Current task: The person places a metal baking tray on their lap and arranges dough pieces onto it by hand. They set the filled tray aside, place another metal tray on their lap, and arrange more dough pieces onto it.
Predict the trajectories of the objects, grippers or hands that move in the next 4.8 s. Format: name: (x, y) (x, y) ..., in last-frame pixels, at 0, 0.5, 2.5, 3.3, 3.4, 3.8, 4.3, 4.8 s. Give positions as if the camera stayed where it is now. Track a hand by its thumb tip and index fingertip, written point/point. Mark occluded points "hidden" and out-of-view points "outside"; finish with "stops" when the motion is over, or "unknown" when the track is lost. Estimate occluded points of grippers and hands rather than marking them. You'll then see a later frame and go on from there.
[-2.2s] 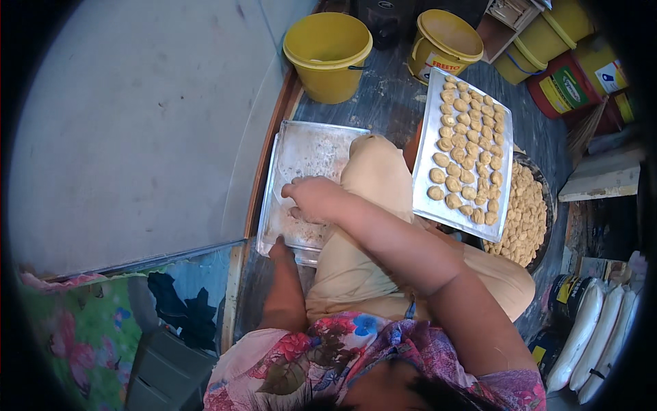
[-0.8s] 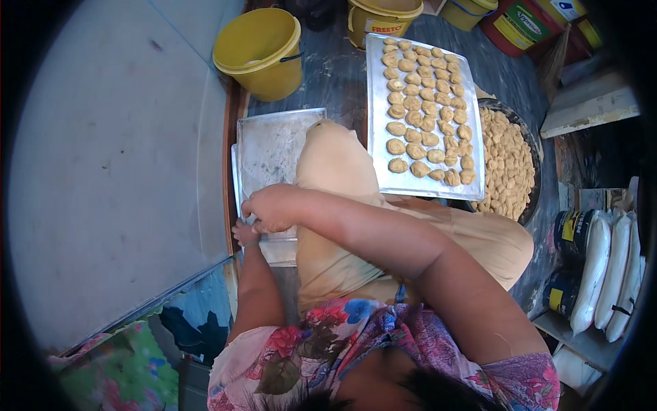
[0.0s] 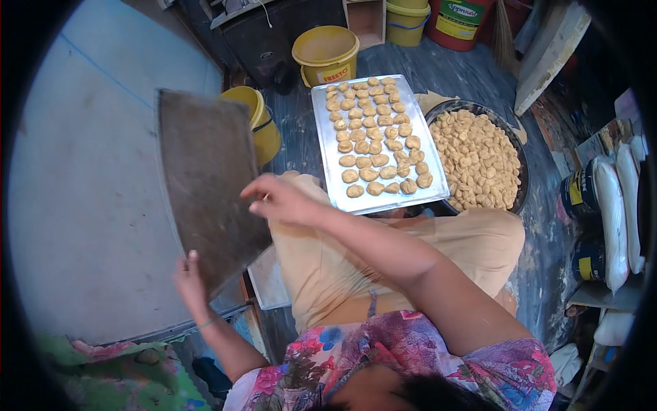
stained metal baking tray: (212, 187) (203, 77) (375, 145) stops
bunch of dough pieces: hidden hidden hidden (475, 166) (475, 170) (477, 165) (499, 122) (388, 96)
left hand: (191, 248)/(195, 257) (159, 194)/(164, 175) (468, 139)/(463, 131) (464, 172)/(474, 146) (462, 175)/(473, 153) (467, 169)/(474, 152) (487, 125)/(490, 106) (386, 117)/(372, 88)
right hand: (255, 204)/(250, 190) (410, 91)/(389, 85) (488, 155)/(499, 142) (478, 178)/(490, 157) (476, 184)/(486, 161) (478, 176)/(488, 157) (496, 131)/(509, 113) (399, 116)/(389, 80)

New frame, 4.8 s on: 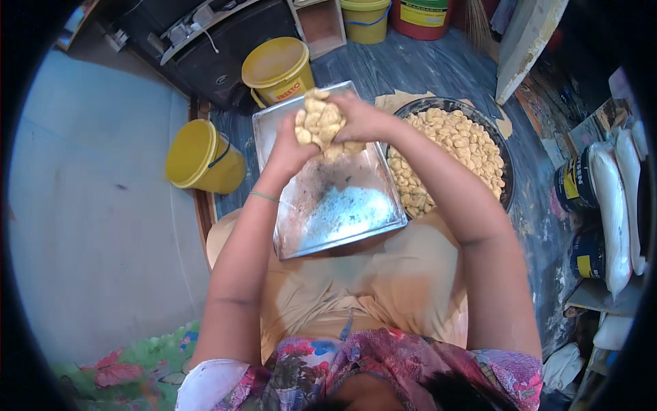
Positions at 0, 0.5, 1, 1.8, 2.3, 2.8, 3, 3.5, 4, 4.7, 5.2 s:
bunch of dough pieces: (320, 121) (324, 174) (332, 179) stops
small dough piece: hidden hidden (275, 139) (283, 115) (279, 114) stops
small dough piece: hidden hidden hidden (298, 118) (294, 115) (312, 108) (315, 104) (307, 103) stops
small dough piece: hidden hidden hidden (314, 108) (316, 112) (335, 105) (337, 95) (333, 102) (333, 102) (333, 102) (323, 100)
small dough piece: hidden hidden hidden hidden (313, 123) (313, 123) (313, 123) (326, 130) (349, 101) (343, 91) (336, 92)
left hand: (319, 147)/(303, 115) (286, 170)/(287, 144) (271, 136)/(271, 127) (282, 114)/(279, 106) (296, 119)/(291, 109) (309, 112)/(312, 104) (312, 108)/(312, 104) (304, 112)/(305, 106) (289, 152)/(295, 148) (288, 127)/(287, 119) (290, 130)/(287, 120)
right hand: (334, 143)/(321, 101) (342, 161)/(331, 134) (305, 166)/(300, 155) (302, 109)/(303, 103) (316, 110)/(312, 105) (329, 108)/(330, 97) (334, 98)/(333, 88) (327, 133)/(325, 125) (351, 108)/(346, 96) (339, 100)/(340, 86) (325, 105)/(317, 94)

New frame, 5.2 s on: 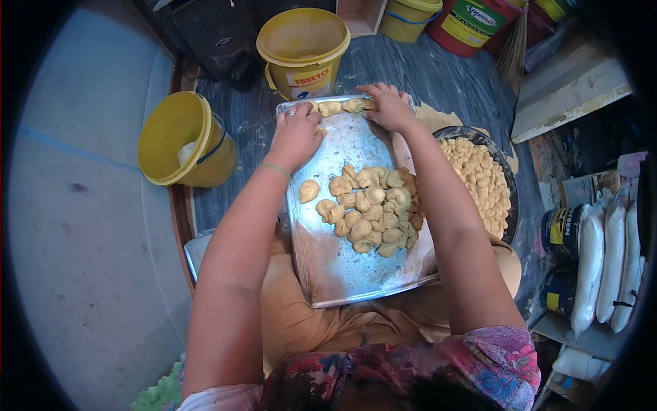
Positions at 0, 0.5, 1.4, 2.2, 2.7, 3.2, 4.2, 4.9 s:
left hand: (323, 132)/(320, 117) (316, 133)/(322, 120) (326, 126)/(334, 116) (339, 136)/(352, 122) (341, 138)/(350, 126) (339, 186)/(343, 172) (324, 140)/(323, 122) (347, 148)/(357, 129)
right hand: (369, 109)/(361, 93) (357, 152)/(356, 126) (356, 174)/(345, 155) (372, 131)/(373, 117) (373, 152)/(372, 136) (395, 120)/(396, 111) (348, 203)/(341, 186) (381, 141)/(387, 123)

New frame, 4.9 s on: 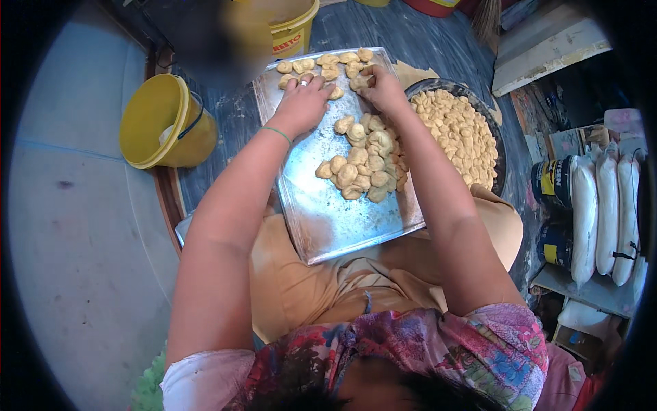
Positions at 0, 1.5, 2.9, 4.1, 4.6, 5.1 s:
left hand: (324, 103)/(333, 84) (300, 118)/(300, 103) (351, 119)/(361, 107) (303, 139)/(304, 125) (310, 136)/(314, 119) (315, 129)/(318, 116)
right hand: (358, 94)/(362, 77) (324, 114)/(328, 104) (376, 114)/(379, 105) (333, 123)/(333, 107) (355, 124)/(357, 115) (342, 154)/(342, 147)

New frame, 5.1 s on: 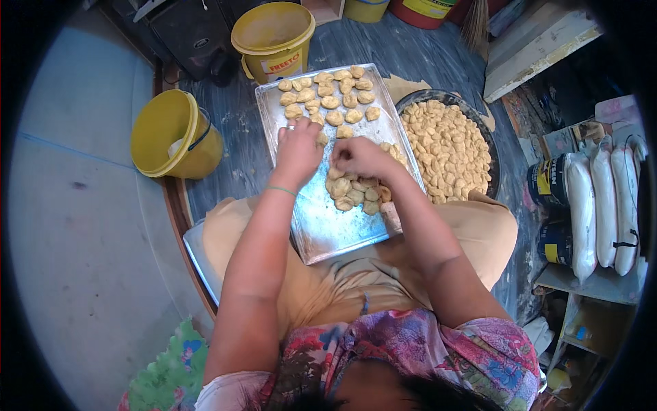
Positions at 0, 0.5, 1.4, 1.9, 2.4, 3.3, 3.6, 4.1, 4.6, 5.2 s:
left hand: (313, 140)/(315, 129) (335, 147)/(341, 134) (365, 173)/(362, 166) (316, 163)/(321, 155) (315, 162)/(323, 153) (319, 158)/(325, 151) (335, 162)/(342, 149) (342, 153)/(346, 151) (351, 156)/(351, 154) (321, 155)/(320, 151)
right hand: (337, 162)/(337, 156) (361, 129)/(359, 123) (386, 129)/(386, 122) (377, 158)/(369, 145) (341, 150)/(340, 141) (346, 162)/(350, 147) (365, 163)/(363, 155) (382, 155)/(384, 145) (388, 144)/(386, 137) (384, 147)/(386, 144)

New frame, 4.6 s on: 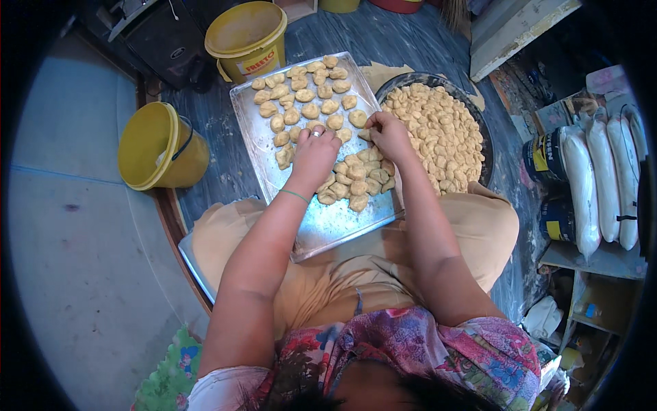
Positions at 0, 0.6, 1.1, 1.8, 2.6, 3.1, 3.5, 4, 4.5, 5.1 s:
left hand: (333, 148)/(333, 146) (301, 150)/(299, 146) (284, 163)/(283, 154) (286, 153)/(290, 146) (286, 141)/(274, 138) (278, 139)/(271, 135) (295, 151)/(298, 138) (296, 149)/(302, 132) (295, 183)/(294, 168) (293, 171)/(293, 156)
right hand: (371, 132)/(368, 125) (367, 135)/(369, 131) (330, 122)/(323, 115) (317, 154)/(313, 141) (294, 121)/(283, 111) (300, 123)/(299, 112) (319, 143)/(314, 134) (333, 143)/(325, 132) (342, 178)/(337, 164) (324, 158)/(320, 148)

